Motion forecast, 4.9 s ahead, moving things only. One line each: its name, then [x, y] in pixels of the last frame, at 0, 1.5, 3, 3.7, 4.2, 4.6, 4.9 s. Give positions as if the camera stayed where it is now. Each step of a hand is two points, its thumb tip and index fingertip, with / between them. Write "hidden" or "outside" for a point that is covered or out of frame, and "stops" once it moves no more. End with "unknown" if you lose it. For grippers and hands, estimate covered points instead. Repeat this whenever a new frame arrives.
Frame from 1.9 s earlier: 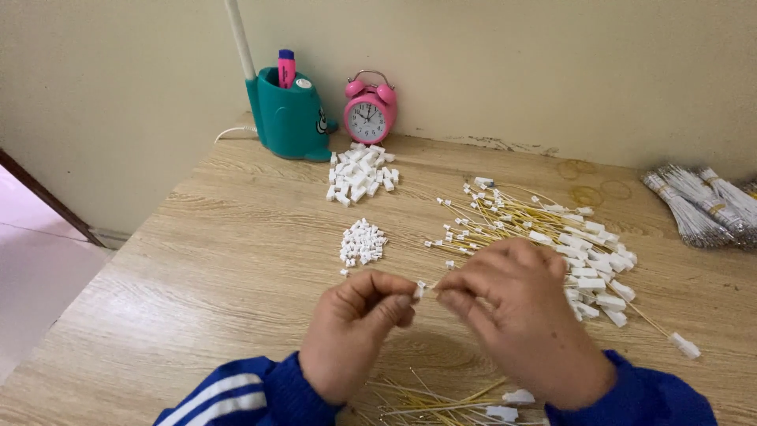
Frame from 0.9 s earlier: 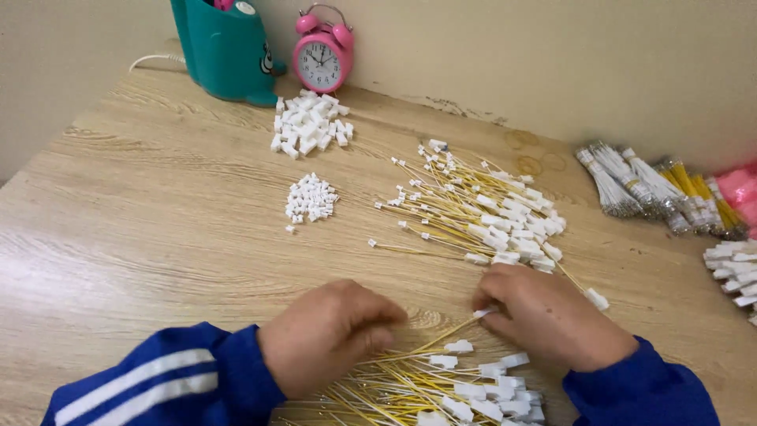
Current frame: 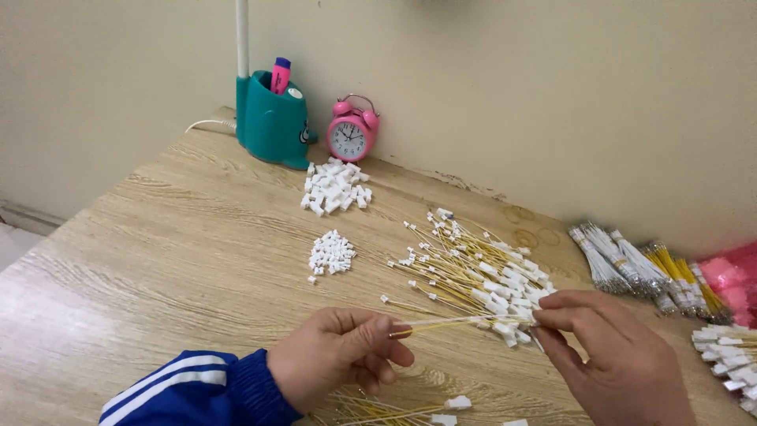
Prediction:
yellow and white wire pair with plug: [455, 322] [444, 328] [438, 319] [445, 321] stops
small white connector housing: [312, 279] [312, 279] hidden [378, 308] [381, 314] stops
left hand: [390, 321]/[409, 338] [388, 331]/[387, 341] [318, 280]/[310, 281] [374, 313]/[379, 300] [372, 315]/[379, 306] [376, 319]/[381, 308] [377, 320]/[380, 306]
right hand: [537, 323]/[541, 318] [522, 333]/[525, 329] [402, 328]/[400, 337] [406, 330]/[408, 342] [408, 324]/[409, 341] [407, 328]/[406, 341] [405, 331]/[411, 347]

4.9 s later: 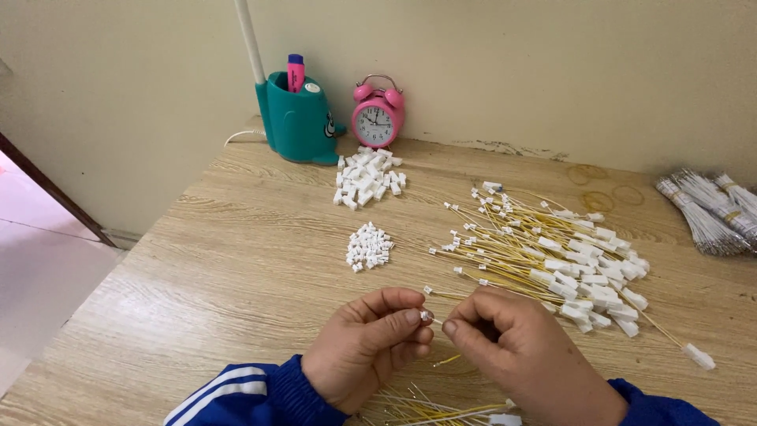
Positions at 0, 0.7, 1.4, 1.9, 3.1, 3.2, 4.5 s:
yellow and white wire pair with plug: [473, 334] [475, 334] [476, 339] [490, 340] [490, 339] [490, 339] [500, 324]
small white connector housing: [425, 316] [425, 316] [429, 323] [433, 331] [434, 329] [435, 330] [416, 306]
left hand: [417, 319]/[419, 302] [416, 319]/[418, 300] [421, 324]/[423, 301] [424, 331]/[425, 309] [422, 329]/[422, 305] [424, 330]/[423, 306] [408, 306]/[402, 287]
right hand: [448, 329]/[457, 346] [452, 325]/[458, 346] [453, 329]/[465, 351] [455, 333]/[468, 354] [460, 332]/[478, 353] [459, 334]/[475, 354] [465, 315]/[467, 331]

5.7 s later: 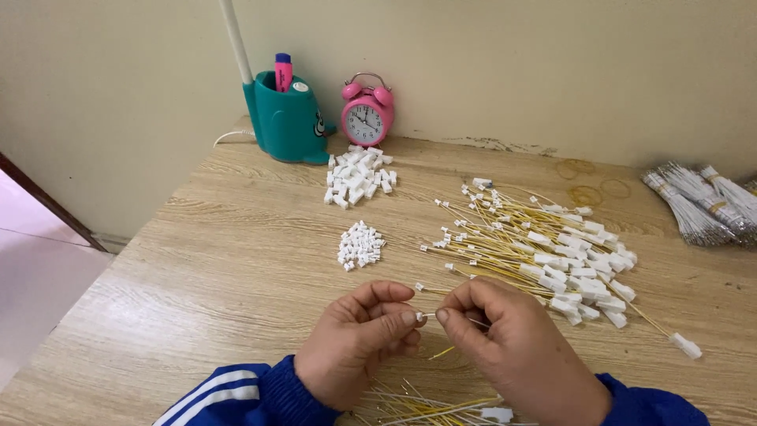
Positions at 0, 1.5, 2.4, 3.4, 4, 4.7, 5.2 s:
yellow and white wire pair with plug: [478, 322] [432, 306] [434, 309] [436, 313] [434, 318] [432, 313] [441, 315]
right hand: [444, 317]/[448, 326] [437, 312]/[445, 328] [439, 311]/[452, 331] [444, 312]/[450, 331] [437, 319]/[451, 339] [435, 320]/[442, 338] [436, 326]/[439, 294]

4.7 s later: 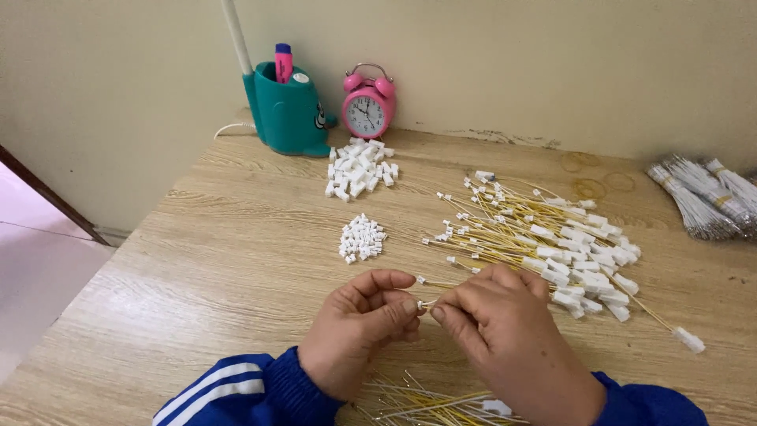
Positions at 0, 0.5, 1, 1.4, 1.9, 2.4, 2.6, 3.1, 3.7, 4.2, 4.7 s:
yellow and white wire pair with plug: [433, 304] [442, 306] [466, 311] [465, 313] [505, 282] hidden hidden hidden hidden hidden hidden
yellow and white wire pair with plug: [436, 405] [436, 405] [436, 405] [436, 405] [436, 405] [457, 369] [466, 323] [451, 291] [429, 295] [435, 301] [446, 294]
left hand: [412, 306]/[411, 284] [411, 306]/[409, 283] [416, 311]/[414, 285] [418, 312]/[416, 290] [408, 307]/[410, 276] [430, 323]/[439, 315] [391, 277]/[423, 298] [378, 264]/[417, 286] [391, 274]/[416, 280] [401, 286]/[415, 283] [396, 277]/[400, 280]
right hand: [436, 311]/[443, 329] [437, 317]/[441, 286] [440, 317]/[446, 327] [440, 320]/[442, 329] [508, 303]/[505, 285] [549, 373]/[535, 362] [572, 331]/[569, 319] [562, 291]/[563, 288] [564, 293]/[564, 297] [570, 301]/[563, 304] [568, 309]/[569, 290]

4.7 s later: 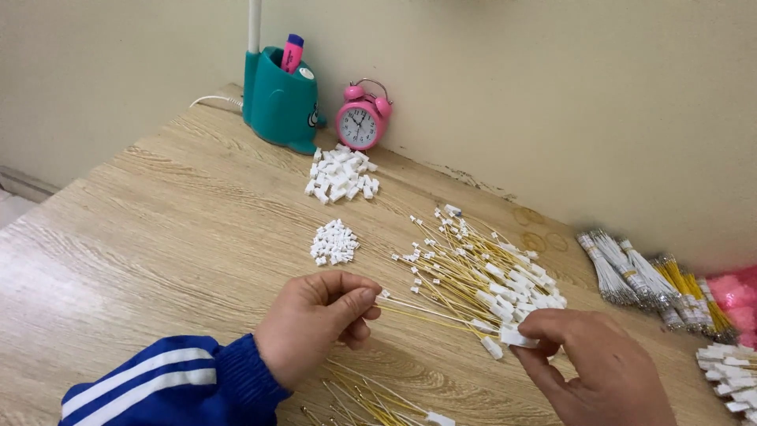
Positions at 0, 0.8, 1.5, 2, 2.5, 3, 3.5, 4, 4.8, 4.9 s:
yellow and white wire pair with plug: [441, 318] [407, 328] [440, 322] [439, 322] [440, 324] [446, 334] [448, 340] [459, 338] [448, 337] [448, 338]
small white connector housing: hidden hidden [321, 261] [348, 273] [360, 283] [373, 296] [388, 310] [392, 320] stops
left hand: [371, 293]/[374, 297] [385, 323]/[395, 322] [318, 265]/[317, 255] [335, 270]/[332, 267] [351, 282]/[347, 282] [369, 288]/[378, 288] [384, 315]/[395, 293] [388, 324]/[397, 312] stops
right hand: [521, 350]/[525, 333] [401, 330]/[395, 329] [415, 317]/[410, 322] [411, 322]/[407, 324] [411, 317]/[410, 325] [416, 325]/[414, 336] [423, 334]/[419, 340] [421, 336]/[421, 346] [426, 329]/[425, 348] [427, 331]/[427, 350]

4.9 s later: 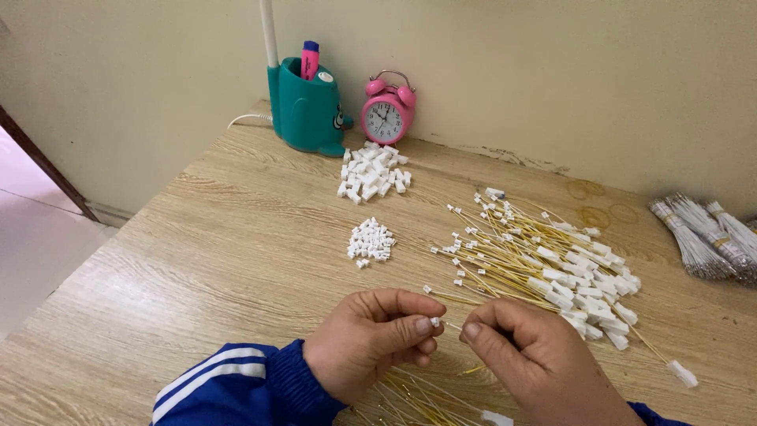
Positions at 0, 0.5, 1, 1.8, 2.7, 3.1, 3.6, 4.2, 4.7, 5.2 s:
yellow and white wire pair with plug: [487, 342] [488, 344] [497, 340] [492, 342] [450, 310] [451, 312] [455, 314] [458, 318] [456, 317] [451, 319]
small white connector housing: [435, 322] [437, 325] [440, 331] [443, 333] [421, 302] [425, 305] [433, 315] [435, 322] stops
left hand: [429, 327]/[438, 311] [431, 329]/[440, 314] [434, 336]/[443, 322] [437, 340]/[436, 317] [415, 306]/[410, 291] [420, 309]/[414, 289] [423, 316]/[420, 294] [427, 325]/[427, 301] stops
right hand: [471, 331]/[473, 351] [468, 334]/[471, 354] [470, 335]/[476, 354] [460, 340]/[468, 355] [466, 332]/[458, 336] [456, 331]/[451, 333] [463, 322]/[477, 341] [461, 333]/[470, 343] [452, 329]/[458, 336] [449, 329]/[455, 337]

